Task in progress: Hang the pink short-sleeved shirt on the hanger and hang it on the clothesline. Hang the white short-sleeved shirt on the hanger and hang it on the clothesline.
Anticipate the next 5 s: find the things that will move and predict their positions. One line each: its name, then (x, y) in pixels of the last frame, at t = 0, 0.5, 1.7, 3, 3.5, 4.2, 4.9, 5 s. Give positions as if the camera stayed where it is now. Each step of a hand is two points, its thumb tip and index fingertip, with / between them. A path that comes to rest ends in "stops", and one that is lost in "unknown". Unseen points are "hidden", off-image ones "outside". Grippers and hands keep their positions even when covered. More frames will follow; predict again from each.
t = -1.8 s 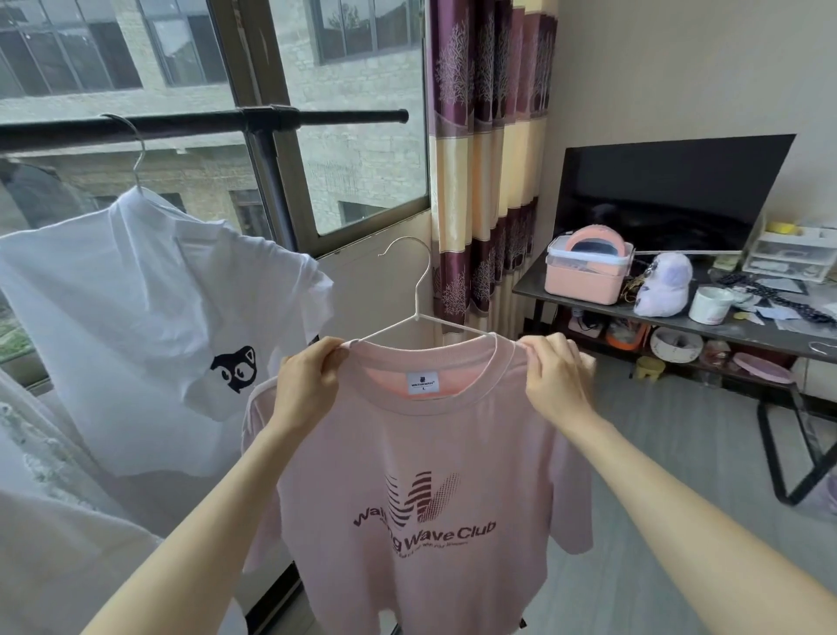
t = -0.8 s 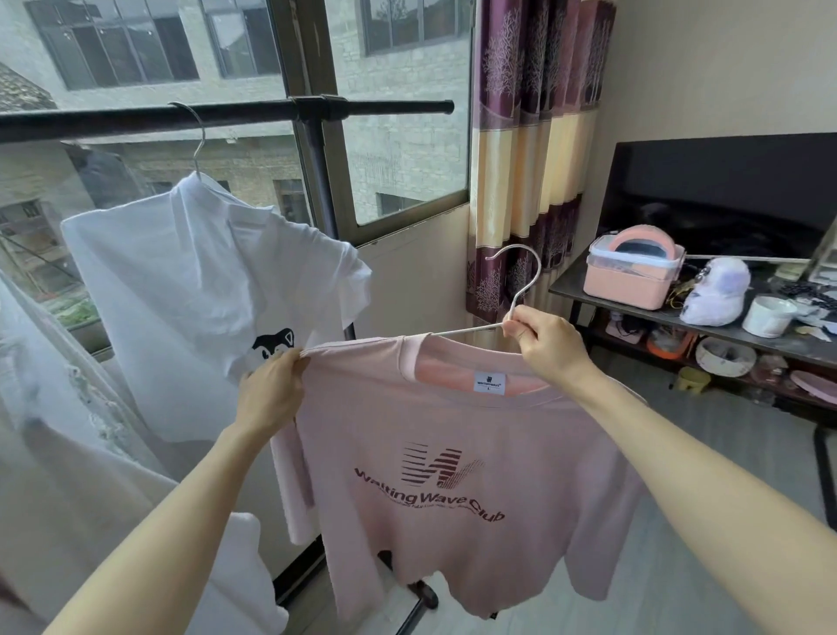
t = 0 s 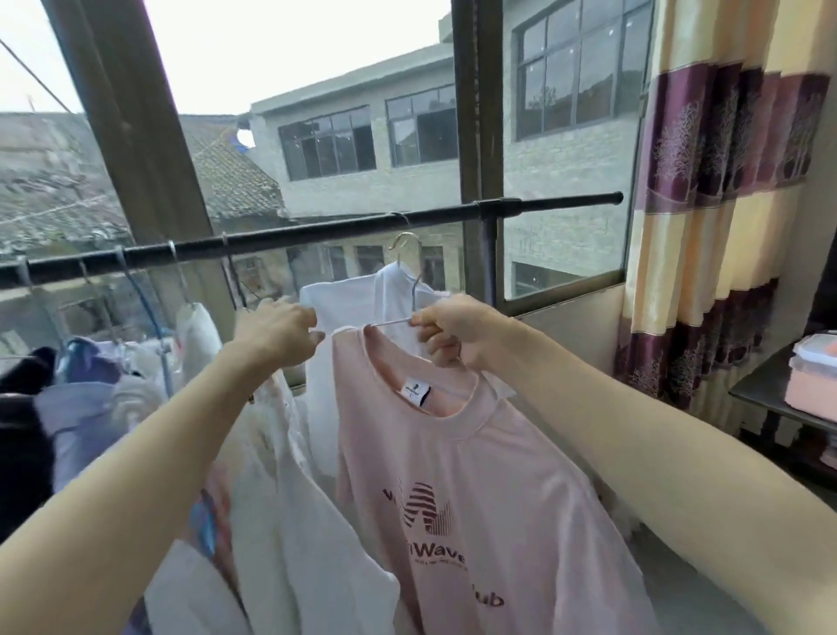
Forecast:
pink printed T-shirt on hanger: (464, 504) (340, 430) (364, 464) stops
white T-shirt with black cartoon print on hanger: (360, 308) (360, 308) (447, 331) outside (706, 616) (689, 619) (679, 595) (680, 597)
white shirt on dark purple hanger: (314, 537) (234, 448) (381, 552) stops
left hand: (324, 326)/(313, 319) (271, 335)/(258, 301) (492, 324)/(445, 266) (581, 544)/(586, 553) (535, 462)/(546, 456) (577, 411)/(568, 413) (563, 430)/(559, 429) (563, 452)/(556, 441)
right hand: (416, 321)/(423, 321) (319, 287)/(303, 281) (502, 275)/(505, 293) (700, 510)/(705, 538) (687, 519)/(705, 550) (717, 495)/(684, 491) (731, 442)/(716, 461) (744, 442)/(728, 457)

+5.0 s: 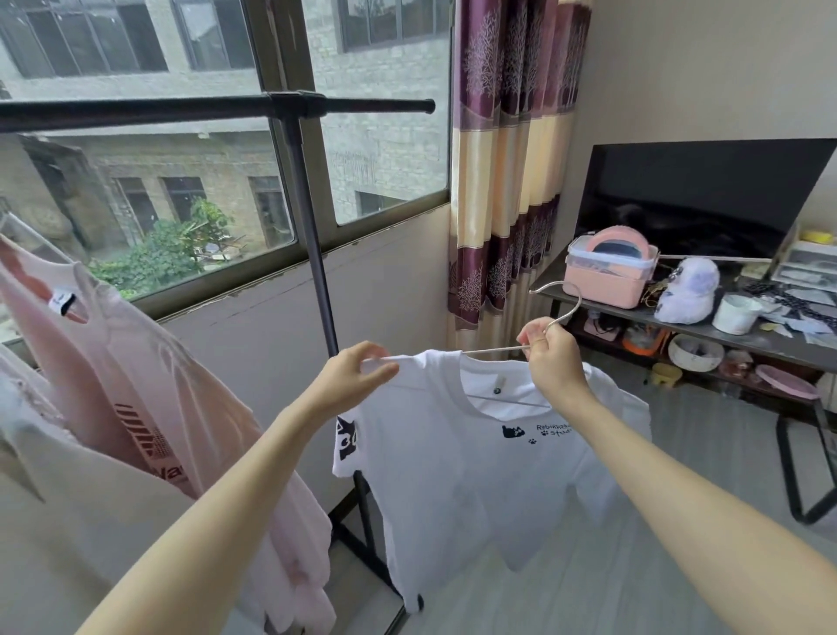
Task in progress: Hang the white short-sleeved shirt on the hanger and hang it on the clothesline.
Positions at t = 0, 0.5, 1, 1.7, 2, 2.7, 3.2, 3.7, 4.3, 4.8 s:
white T-shirt with black cartoon print on hanger: (471, 465) (490, 475) (494, 496) (473, 488) (448, 459) (455, 454) (494, 463) (504, 475) (494, 479) (449, 469)
left hand: (395, 365)/(389, 357) (357, 369)/(360, 350) (427, 377)/(428, 372) (418, 356)/(423, 371) (384, 323)/(396, 336) (391, 317)/(406, 326) (374, 357)/(347, 324) (337, 347)/(350, 340) (414, 323)/(424, 327) (374, 320)/(386, 319)
right hand: (532, 324)/(521, 338) (576, 335)/(561, 347) (543, 331)/(530, 347) (547, 323)/(538, 310) (606, 378)/(607, 360) (537, 324)/(523, 307) (538, 289)/(535, 317) (570, 298)/(576, 331) (573, 298)/(553, 299) (624, 354)/(604, 343)

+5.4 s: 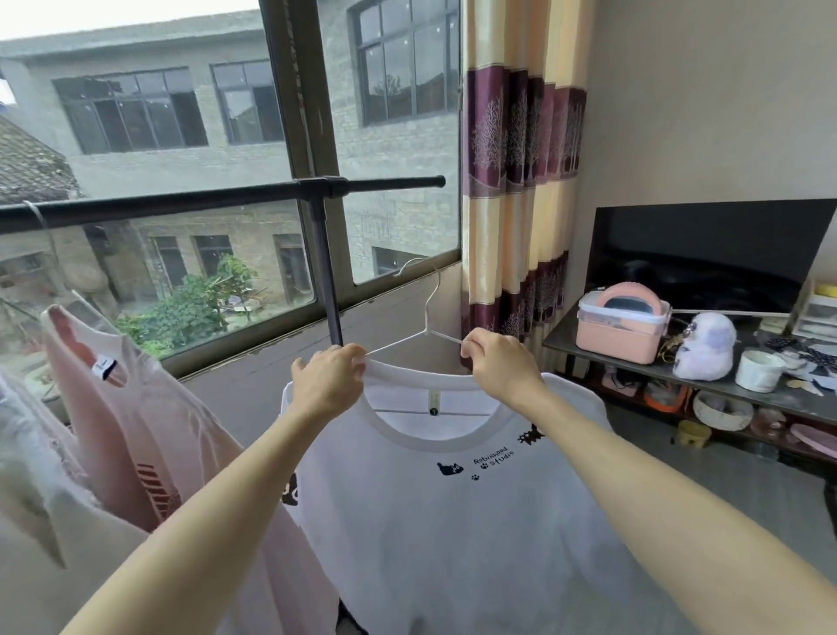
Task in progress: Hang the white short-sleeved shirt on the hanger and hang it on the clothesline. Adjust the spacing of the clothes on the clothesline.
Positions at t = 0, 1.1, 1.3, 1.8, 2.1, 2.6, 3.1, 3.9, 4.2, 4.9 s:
white T-shirt with black cartoon print on hanger: (451, 517) (221, 415) (233, 414) hidden hidden hidden hidden hidden hidden hidden
left hand: (355, 358)/(362, 351) (164, 336)/(153, 317) (163, 332)/(152, 314) outside outside unknown
right hand: (471, 341)/(464, 351) (217, 289)/(210, 306) (216, 293)/(208, 296) (68, 291)/(56, 298) outside unknown

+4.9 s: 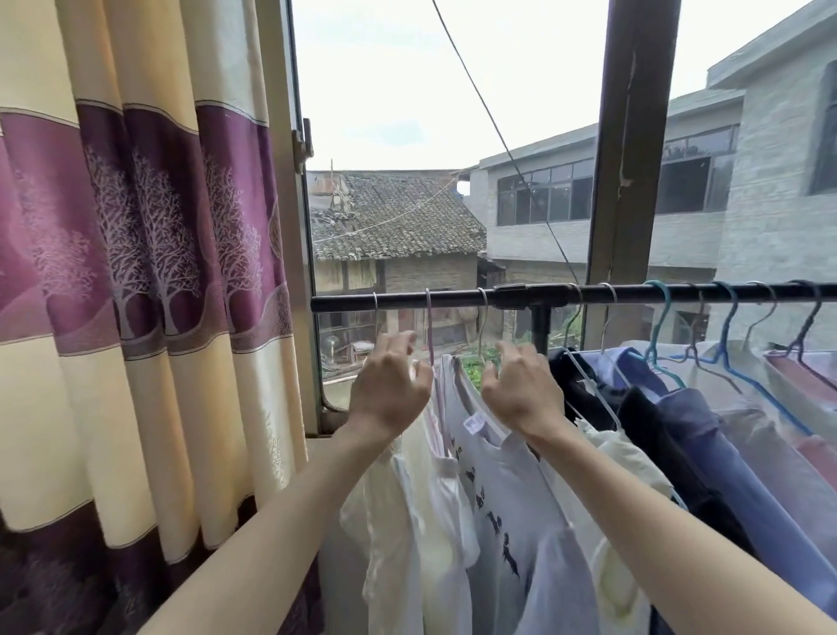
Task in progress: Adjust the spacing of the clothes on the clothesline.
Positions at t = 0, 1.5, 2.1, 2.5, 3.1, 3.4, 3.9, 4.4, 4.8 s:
white satin garment on purple hanger: (438, 524) (457, 521) (459, 465) stops
gray printed top on hanger: (517, 524) (517, 524) (510, 531) (517, 534) (539, 475) stops
cream top with black bows on light blue hanger: (615, 537) (610, 545) (608, 534) (607, 537) (612, 541) (631, 531) (652, 550) (641, 564) (626, 571)
black collared shirt on hanger: (674, 478) (674, 478) (674, 478) (674, 478) (719, 540) (777, 508) outside (743, 522) (710, 522)
left hand: (424, 353)/(414, 326) (470, 368)/(460, 340) (497, 400)/(481, 346) (515, 396)/(491, 350) (580, 378)/(556, 346) (601, 385)/(565, 346) (588, 382)/(561, 347) stops
right hand: (491, 363)/(497, 342) (534, 361)/(526, 381) (581, 380)/(568, 358) (583, 383)/(572, 353) (622, 385)/(613, 386) (694, 386)/(678, 390) (730, 373)/(704, 370) (648, 374)/(625, 357) (641, 376)/(625, 350)

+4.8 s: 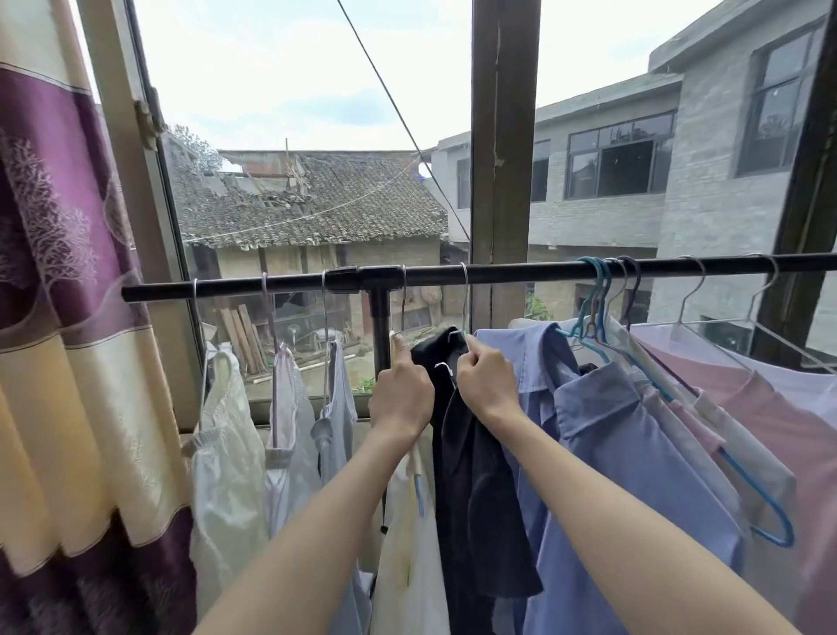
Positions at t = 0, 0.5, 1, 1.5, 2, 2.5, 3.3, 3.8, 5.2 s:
cream top with black bows on light blue hanger: (412, 543) (416, 524) (448, 455) stops
black collared shirt on hanger: (477, 491) (481, 480) (515, 493) (527, 494) (509, 494) (499, 495) (497, 458) stops
blue collared shirt on teal hanger: (615, 471) (615, 471) (603, 493) (598, 481) (556, 489) (548, 490) (569, 505) (579, 520) (553, 519)
white blouse on metal hanger: (618, 458) (618, 458) (618, 458) (618, 458) (618, 458) (618, 458) (622, 505) (632, 495) (603, 502)
left hand: (410, 362)/(396, 328) (416, 356)/(401, 327) (498, 348)/(459, 319) (471, 352)/(461, 320) (470, 354)/(457, 319) (471, 354)/(456, 320) (557, 345)/(519, 310) (556, 367)/(526, 329) (540, 365)/(523, 328)
right hand: (470, 353)/(465, 328) (478, 349)/(461, 353) (586, 361)/(586, 351) (608, 340)/(594, 335) (542, 344)/(525, 346) (535, 349)/(534, 357) (609, 362)/(610, 348) (680, 337)/(662, 352) (611, 352)/(623, 375)

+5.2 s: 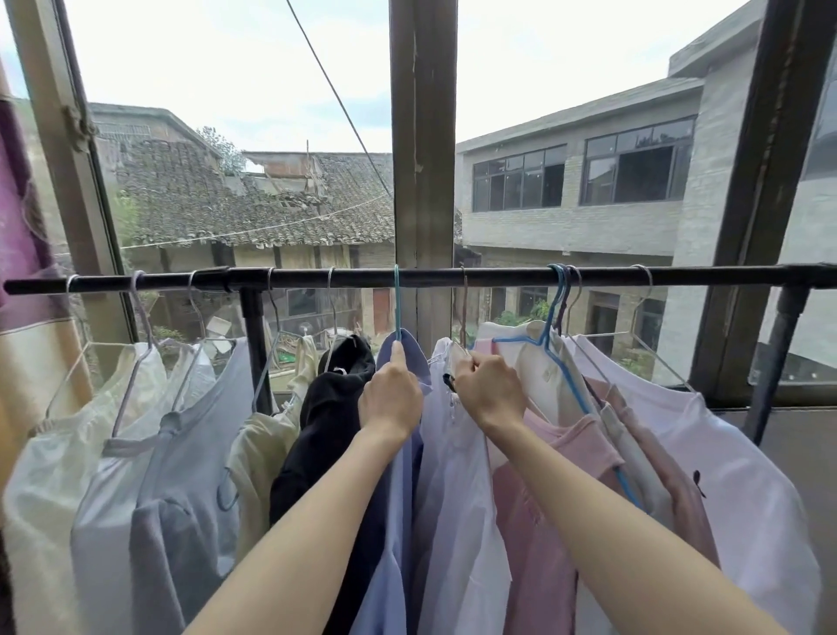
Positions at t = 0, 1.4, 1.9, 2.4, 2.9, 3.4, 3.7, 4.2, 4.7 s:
blue collared shirt on teal hanger: (392, 524) (410, 453) stops
white blouse on metal hanger: (460, 511) (482, 521) (470, 519) (473, 437) stops
pink sleeveless top on blue hanger: (543, 511) (566, 511) (539, 508) (526, 499) (546, 501) (583, 505) (581, 513) (564, 524) (555, 521)
sheer pink and white shirt on hanger: (530, 373) (530, 373) (530, 373) (594, 494) (610, 488) (676, 473) (670, 487) (634, 497) (608, 488)
left hand: (399, 371)/(393, 333) (464, 384)/(454, 334) (462, 388)/(448, 335) (481, 346)/(460, 318) (539, 386)/(514, 337) (536, 382)/(517, 336) (538, 381)/(518, 339) (530, 390)/(511, 343) (525, 389)/(509, 339)
right hand: (470, 360)/(470, 384) (566, 359)/(559, 381) (546, 364)/(539, 384) (574, 336)/(569, 347) (631, 366)/(626, 326) (714, 361)/(707, 332) (664, 360)/(655, 366) (620, 359)/(603, 349) (612, 370)/(599, 353)

